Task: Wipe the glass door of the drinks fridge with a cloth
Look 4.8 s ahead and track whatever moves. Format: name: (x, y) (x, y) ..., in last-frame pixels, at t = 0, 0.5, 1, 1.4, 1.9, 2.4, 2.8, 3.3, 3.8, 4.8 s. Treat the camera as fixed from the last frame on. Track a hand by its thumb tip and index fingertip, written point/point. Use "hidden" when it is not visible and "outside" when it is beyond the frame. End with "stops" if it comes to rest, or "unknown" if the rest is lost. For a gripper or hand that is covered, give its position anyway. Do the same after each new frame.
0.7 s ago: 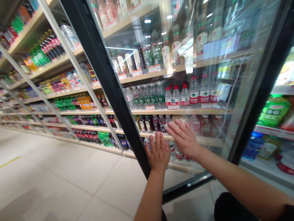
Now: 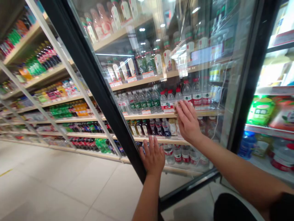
small whitish patterned cloth: (181, 106) (175, 123) (176, 130) (185, 122) (170, 129) (171, 129) (172, 131) (179, 128) (178, 123) (202, 103)
left hand: (160, 146)/(155, 138) (160, 145)/(155, 138) (160, 146)/(156, 138) (161, 140)/(157, 131) stops
right hand: (179, 123)/(175, 112) (174, 132)/(167, 124) (178, 135)/(170, 129) (184, 129)/(180, 120) (172, 136)/(165, 127) (173, 135)/(165, 128) (175, 136)/(166, 129) (182, 134)/(173, 129) (179, 132)/(172, 126) (198, 115)/(195, 106)

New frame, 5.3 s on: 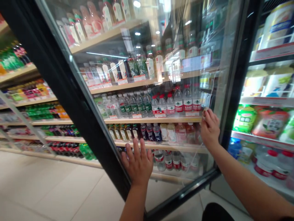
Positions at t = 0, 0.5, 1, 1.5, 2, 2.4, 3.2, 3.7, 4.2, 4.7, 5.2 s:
small whitish patterned cloth: (206, 114) (212, 127) (182, 131) (153, 133) (149, 114) (165, 122) (189, 123) (206, 125) (208, 138) (192, 136) (167, 143)
right hand: (202, 123)/(204, 113) (210, 129)/(214, 120) (183, 136)/(180, 126) (154, 139)/(143, 132) (154, 126)/(142, 118) (167, 131)/(157, 124) (190, 127)/(186, 118) (204, 129)/(204, 119) (205, 144)/(209, 133) (190, 148)/(189, 138) (169, 158)/(163, 150)

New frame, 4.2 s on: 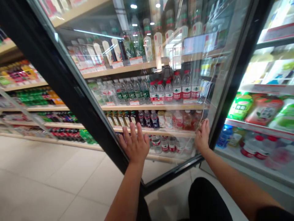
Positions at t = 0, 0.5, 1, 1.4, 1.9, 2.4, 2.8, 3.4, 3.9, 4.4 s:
small whitish patterned cloth: (202, 125) (187, 122) (163, 128) (158, 127) (149, 109) (155, 100) (176, 93) (185, 113) (203, 110) (209, 103)
right hand: (198, 130)/(204, 120) (184, 133)/(184, 124) (164, 141)/(158, 134) (160, 140)/(152, 133) (149, 126)/(141, 116) (156, 115)/(147, 104) (173, 109)/(168, 96) (185, 116)/(184, 106) (199, 115)/(203, 105) (206, 106)/(211, 97)

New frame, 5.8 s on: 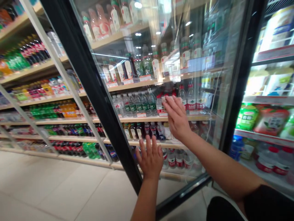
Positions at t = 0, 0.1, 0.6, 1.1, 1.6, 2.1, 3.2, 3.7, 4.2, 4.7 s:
small whitish patterned cloth: (169, 101) (174, 110) (178, 124) (183, 124) (203, 119) (217, 124) (165, 122) (173, 142) (182, 145) (196, 141)
right hand: (169, 119)/(162, 107) (173, 123)/(167, 112) (178, 131)/(172, 120) (184, 129)/(181, 120) (201, 125)/(201, 116) (214, 126)/(219, 118) (166, 137)/(159, 127) (176, 152)/(168, 146) (185, 152)/(176, 146) (194, 147)/(193, 138)

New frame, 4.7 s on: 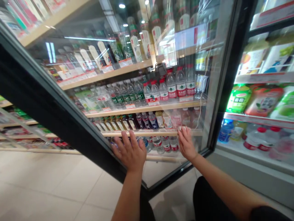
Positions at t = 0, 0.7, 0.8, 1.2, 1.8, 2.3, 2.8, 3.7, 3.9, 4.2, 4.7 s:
small whitish patterned cloth: (182, 130) (206, 103) (203, 109) (190, 93) (140, 128) (142, 136) (135, 126) (143, 127) (130, 105) (162, 110) (157, 78)
left hand: (141, 140)/(131, 131) (141, 140)/(132, 132) (142, 140)/(133, 132) (142, 140)/(134, 132) (142, 143)/(133, 137) (151, 141)/(142, 137) (143, 133)/(143, 123) (150, 134)/(156, 126) (142, 117)/(142, 106) (164, 118)/(171, 109) (167, 98)/(172, 83)
right hand: (181, 136)/(179, 128) (201, 111)/(206, 101) (200, 113)/(205, 102) (187, 106)/(189, 92) (140, 137)/(134, 121) (168, 122)/(170, 111) (170, 128)/(170, 119) (180, 105)/(185, 90) stops

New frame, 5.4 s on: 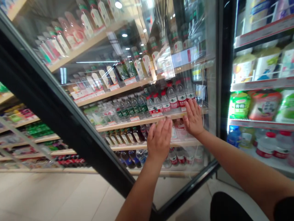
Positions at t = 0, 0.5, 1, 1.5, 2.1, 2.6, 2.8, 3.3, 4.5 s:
small whitish patterned cloth: (164, 125) (133, 132) (121, 141) (141, 138) (176, 139) (179, 130) (161, 114) (155, 106) (142, 130)
left hand: (166, 130)/(173, 119) (143, 142)/(144, 132) (137, 152)/(134, 143) (153, 148)/(152, 140) (177, 143)/(182, 133) (181, 138)/(186, 129) (172, 126)/(174, 114) (165, 122)/(168, 109) (140, 146)/(135, 127)

